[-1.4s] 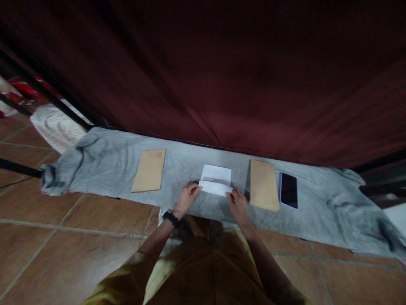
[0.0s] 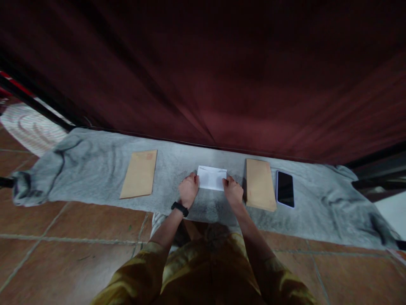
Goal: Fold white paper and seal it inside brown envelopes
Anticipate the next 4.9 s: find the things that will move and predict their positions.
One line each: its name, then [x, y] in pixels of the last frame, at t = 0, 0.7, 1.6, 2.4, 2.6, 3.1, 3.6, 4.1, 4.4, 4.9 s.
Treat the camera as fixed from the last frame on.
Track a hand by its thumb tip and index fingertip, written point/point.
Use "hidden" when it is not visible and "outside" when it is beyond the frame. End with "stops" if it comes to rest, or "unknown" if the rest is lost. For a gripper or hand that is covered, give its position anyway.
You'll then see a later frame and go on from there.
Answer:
right hand: [225, 181]/[226, 182] [225, 178]/[228, 180] [225, 177]/[229, 179] [225, 177]/[228, 179] [225, 177]/[229, 179] [225, 177]/[230, 177] [225, 177]/[230, 178] [227, 178]/[230, 176] [208, 180]/[207, 173] [209, 181]/[213, 171]

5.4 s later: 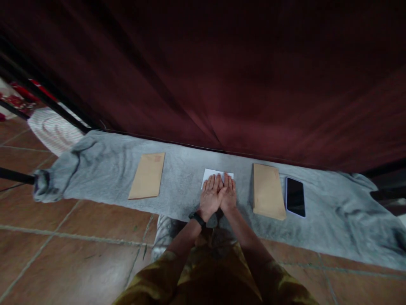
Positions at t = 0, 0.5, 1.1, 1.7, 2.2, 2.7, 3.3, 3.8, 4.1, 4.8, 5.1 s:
folded white paper: [218, 180] [218, 180] [218, 182] [216, 181] [219, 181] [217, 181] [218, 182] [219, 183] [217, 174] [214, 190] [214, 191]
left hand: [223, 188]/[218, 177] [213, 185]/[210, 174] [217, 186]/[210, 174] [209, 185]/[207, 174] [215, 182]/[213, 172] [210, 185]/[206, 174] [221, 196]/[217, 184] [223, 196]/[221, 181] [215, 179]/[218, 182] [204, 194]/[199, 184] [203, 195]/[201, 184]
right hand: [219, 187]/[219, 176] [219, 186]/[222, 175] [227, 188]/[231, 178] [222, 183]/[226, 174] [222, 183]/[228, 174] [222, 184]/[228, 174] [231, 181]/[233, 172] [230, 181]/[229, 185] [239, 178]/[234, 176] unknown

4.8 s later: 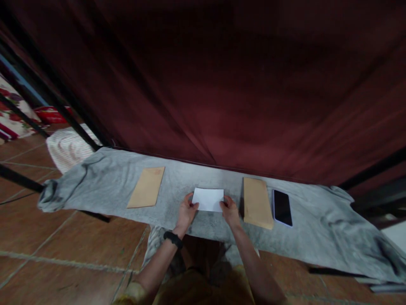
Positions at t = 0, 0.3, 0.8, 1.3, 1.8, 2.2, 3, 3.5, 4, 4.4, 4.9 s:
left hand: [198, 203]/[195, 194] [197, 205]/[196, 195] [204, 203]/[205, 195] [211, 207]/[205, 194] [211, 208]/[209, 196] [210, 212]/[213, 198] [206, 207]/[205, 196] [206, 213]/[202, 198] [214, 223]/[214, 207] [206, 229]/[204, 209] [206, 229]/[206, 211]

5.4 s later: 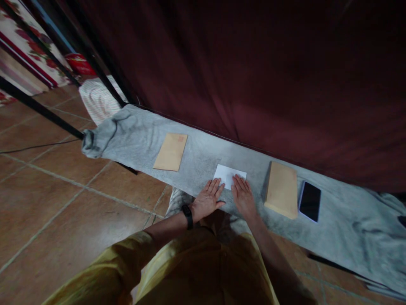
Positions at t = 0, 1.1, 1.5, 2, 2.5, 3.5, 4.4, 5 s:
left hand: [225, 204]/[224, 186] [230, 183]/[233, 171] [226, 182]/[224, 169] [223, 187]/[225, 178] [219, 180]/[224, 178] [215, 177]/[221, 173] [218, 185]/[221, 173] [230, 184]/[235, 174]
right hand: [233, 188]/[232, 179] [236, 182]/[240, 172] unknown

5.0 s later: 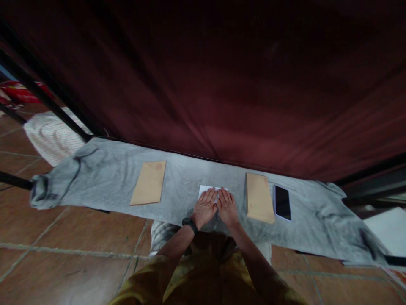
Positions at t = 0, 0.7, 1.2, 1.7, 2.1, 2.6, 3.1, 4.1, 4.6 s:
left hand: [215, 204]/[218, 193] [214, 202]/[208, 190] [206, 204]/[203, 190] [203, 205]/[203, 192] [214, 217]/[216, 205] [212, 219]/[213, 205] [212, 221]/[213, 207] [215, 205]/[217, 193] [215, 205]/[217, 193]
right hand: [219, 201]/[218, 191] [223, 202]/[224, 191] [222, 202]/[223, 191] [223, 202]/[225, 191] [223, 202]/[225, 191] [223, 202]/[225, 191] [225, 203]/[227, 192] [223, 203]/[222, 193] [224, 203]/[224, 193]

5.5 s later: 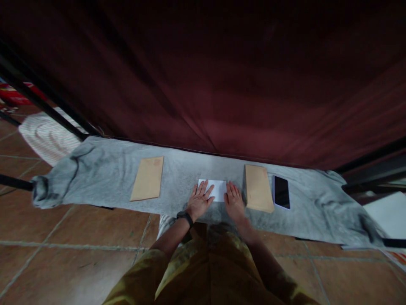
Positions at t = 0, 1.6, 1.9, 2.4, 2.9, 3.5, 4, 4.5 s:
left hand: [213, 198]/[213, 186] [219, 206]/[215, 189] [209, 191]/[211, 189] [205, 196]/[204, 194] [205, 195]/[200, 190] [216, 207]/[218, 196] [182, 198]/[182, 188] unknown
right hand: [226, 196]/[225, 185] [221, 185]/[221, 186] [227, 185]/[226, 184] [228, 194]/[226, 190] [211, 203]/[210, 193] [217, 204]/[214, 193] [218, 203]/[217, 193] [218, 203]/[217, 192]

